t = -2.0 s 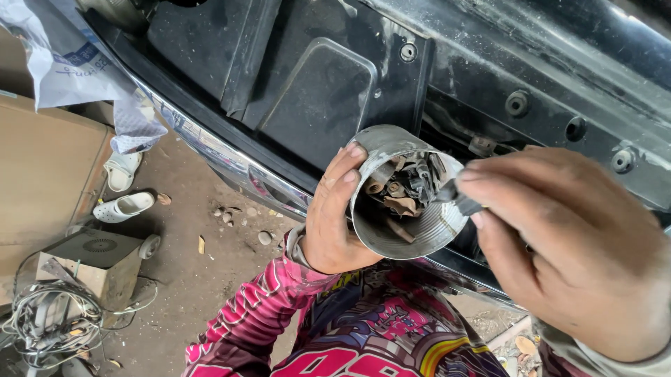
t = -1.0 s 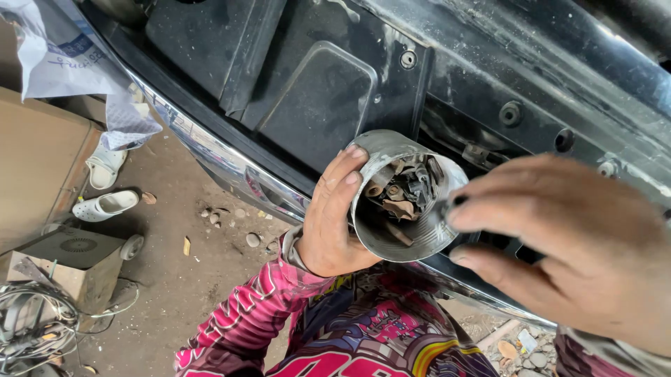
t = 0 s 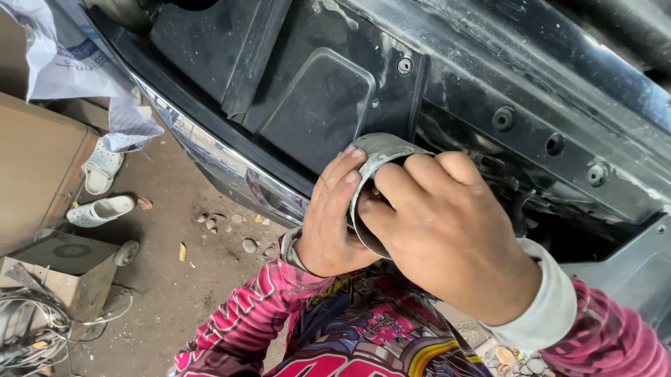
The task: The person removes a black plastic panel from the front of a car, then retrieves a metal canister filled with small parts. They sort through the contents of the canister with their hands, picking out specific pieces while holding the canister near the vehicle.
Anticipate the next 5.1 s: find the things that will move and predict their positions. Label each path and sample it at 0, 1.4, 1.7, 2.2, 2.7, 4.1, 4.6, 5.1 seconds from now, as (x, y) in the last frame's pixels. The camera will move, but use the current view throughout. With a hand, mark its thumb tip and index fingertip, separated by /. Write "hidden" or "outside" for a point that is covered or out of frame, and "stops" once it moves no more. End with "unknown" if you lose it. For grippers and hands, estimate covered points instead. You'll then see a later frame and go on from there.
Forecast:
metal can of small parts: (384, 178) (386, 175) (390, 164) (390, 165) (394, 185) (405, 204) (398, 203) (390, 202)
left hand: (405, 224)/(355, 171) (406, 223)/(356, 175) (405, 226)/(360, 170) (407, 222)/(362, 169) (408, 230)/(355, 175) (402, 239)/(362, 179) (399, 235)/(354, 175) (399, 234)/(360, 180)
right hand: (380, 221)/(377, 210) (372, 225)/(375, 221) (374, 217)/(377, 208) (400, 227)/(408, 223) (427, 254)/(425, 236) (462, 271)/(429, 238) (430, 241)/(433, 215) (385, 206)/(406, 189)

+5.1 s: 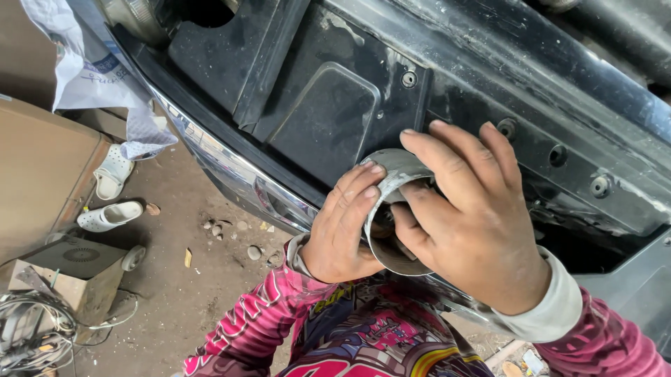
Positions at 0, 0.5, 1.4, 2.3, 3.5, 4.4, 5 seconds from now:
metal can of small parts: (401, 207) (399, 208) (401, 204) (420, 209) (410, 210) (417, 208) (416, 208)
right hand: (397, 211)/(416, 195) (397, 215)/(425, 183) (397, 235)/(406, 212) (468, 247)/(462, 225) (429, 241)/(424, 225) (444, 256)/(444, 224) (435, 265)/(435, 238)

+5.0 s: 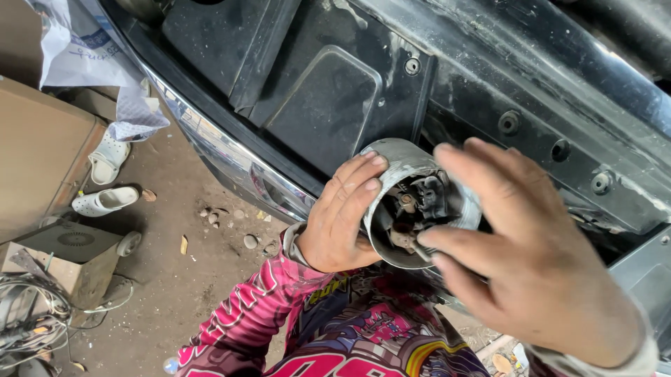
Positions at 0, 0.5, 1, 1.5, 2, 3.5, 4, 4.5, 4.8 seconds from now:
metal can of small parts: (417, 203) (396, 218) (410, 208) (391, 189) (391, 190) (397, 190) (394, 189) (400, 194) (400, 194)
small black plastic clip: hidden hidden hidden hidden hidden hidden hidden (495, 263) (540, 354)
left hand: (409, 237)/(374, 176) (410, 229)/(368, 179) (410, 245)/(374, 184) (409, 243)/(378, 184) (413, 231)/(376, 181) (420, 247)/(383, 179) (419, 247)/(381, 179) (443, 362)/(410, 289) (527, 363)/(565, 352)
right hand: (434, 262)/(435, 235) (387, 190)/(388, 167) (437, 274)/(423, 246) (405, 220)/(404, 207) (404, 226)/(405, 209) (409, 213)/(410, 197) (410, 217)/(410, 194) (503, 273)/(502, 246) (539, 350)/(547, 335)

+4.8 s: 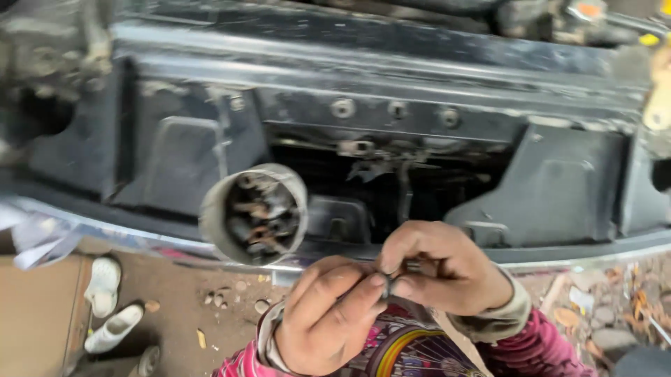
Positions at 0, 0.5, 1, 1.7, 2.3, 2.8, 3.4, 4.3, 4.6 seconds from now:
small black plastic clip: (387, 287) (537, 277) (667, 246) outside outside (648, 142) (651, 148) (655, 157) (649, 129)
left hand: (383, 299)/(380, 278) (527, 288)/(541, 278) (659, 258)/outside (628, 263)/(624, 221) (615, 277)/(627, 216) (614, 267)/(630, 215) (617, 270)/(627, 216) (478, 238)/(440, 205) (458, 244)/(424, 215)
right hand: (399, 283)/(392, 267) (549, 285)/(542, 269) outside outside outside (659, 150)/(665, 146) (640, 156)/(645, 156) (659, 164)/outside (654, 138)/(661, 125)

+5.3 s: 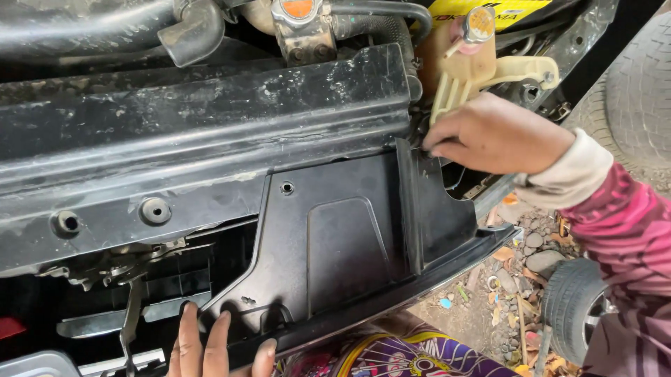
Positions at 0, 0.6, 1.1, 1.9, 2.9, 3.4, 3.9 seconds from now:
small black plastic clip: (428, 151) (432, 167) (436, 182) hidden hidden hidden hidden
left hand: (267, 337)/(220, 320) (262, 334)/(217, 319) (259, 352)/(218, 339) (243, 369)/(202, 357) outside outside outside
right hand: (439, 154)/(431, 147) (432, 151)/(434, 141) (456, 203)/(449, 185) (446, 191)/(429, 175) outside outside outside

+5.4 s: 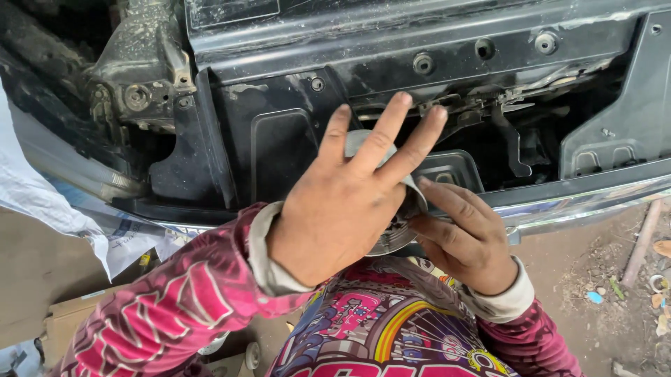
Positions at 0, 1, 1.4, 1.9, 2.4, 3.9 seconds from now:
metal can of small parts: (390, 199) (380, 193) (373, 195) (375, 182) (375, 194) (358, 193)
left hand: (396, 198)/(376, 185) (372, 251)/(360, 196) (361, 263)/(346, 220) (382, 200)/(357, 198) (345, 207)/(328, 203) (325, 275)/(313, 213)
right hand: (417, 224)/(418, 215) (409, 223)/(405, 216) (411, 227)/(406, 221) (409, 230)/(401, 224) (411, 223)/(411, 218) (413, 215)/(404, 202)

